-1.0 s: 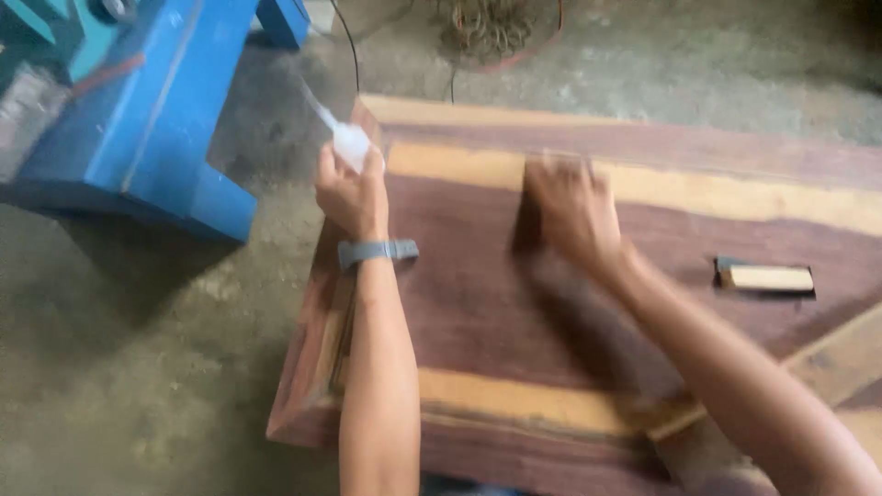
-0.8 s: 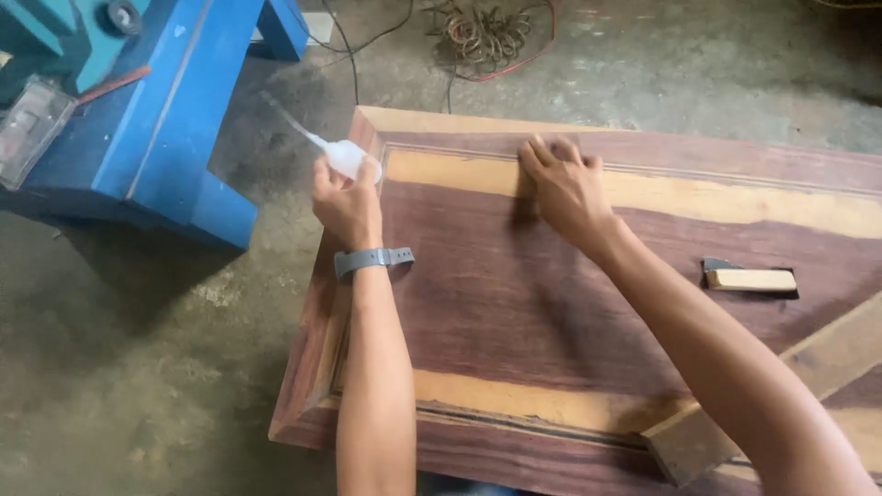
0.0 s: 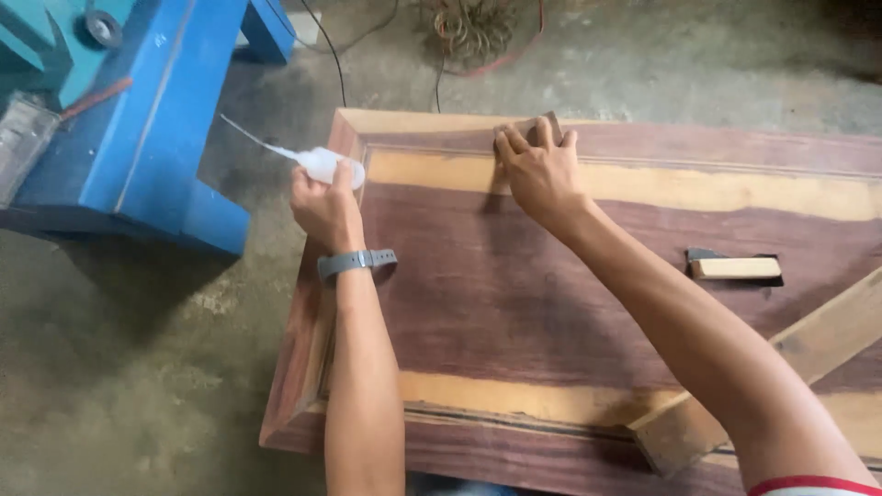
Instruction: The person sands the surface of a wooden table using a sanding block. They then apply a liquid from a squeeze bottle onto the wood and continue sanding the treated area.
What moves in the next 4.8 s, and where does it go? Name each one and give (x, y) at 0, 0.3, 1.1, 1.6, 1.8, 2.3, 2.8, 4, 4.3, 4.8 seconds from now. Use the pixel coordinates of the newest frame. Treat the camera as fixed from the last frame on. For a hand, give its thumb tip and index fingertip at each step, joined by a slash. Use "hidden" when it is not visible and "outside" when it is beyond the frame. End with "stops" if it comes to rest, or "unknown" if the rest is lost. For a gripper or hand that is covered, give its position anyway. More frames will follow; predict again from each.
white squeeze bottle with long nozzle: (327, 167) (328, 159) (332, 163) (337, 160) (337, 163) (334, 163) (300, 172) (309, 165) (374, 149) (423, 157)
brown sandpaper block: (528, 142) (531, 175) (534, 182) (536, 193) (535, 149) (533, 136) (528, 143) (579, 183) (640, 194) (550, 167)
left hand: (346, 158)/(321, 160) (349, 156)/(323, 155) (351, 157)/(327, 155) (360, 155)/(331, 155) (360, 157)/(333, 155) (353, 155)/(329, 157) (319, 158)/(298, 160) (330, 155)/(303, 156) (398, 156)/(363, 139) (446, 163)/(415, 142)
right hand: (523, 173)/(503, 143) (528, 208)/(501, 176) (520, 216)/(502, 182) (526, 226)/(506, 187) (519, 175)/(507, 147) (523, 158)/(508, 129) (519, 170)/(499, 137) (584, 228)/(548, 177) (639, 230)/(611, 182) (532, 179)/(530, 145)

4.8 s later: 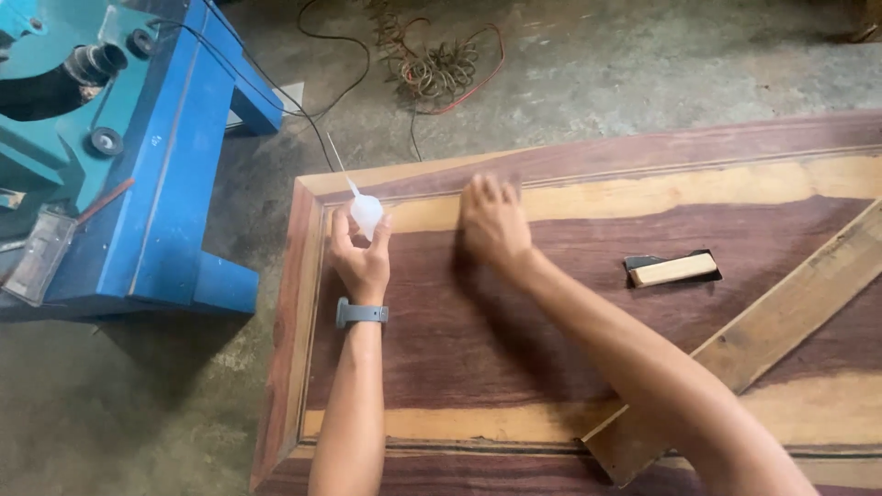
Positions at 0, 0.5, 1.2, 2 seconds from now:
white squeeze bottle with long nozzle: (367, 212) (356, 210) (287, 227) (287, 229)
brown sandpaper block: (491, 200) (472, 220) (466, 177) (421, 193)
left hand: (388, 214)/(358, 201) (381, 208)/(347, 200) (308, 217)/(276, 223) (308, 223)/(289, 225)
right hand: (476, 213)/(468, 183) (467, 242)/(441, 223) (443, 202)/(442, 178) (412, 215)/(407, 207)

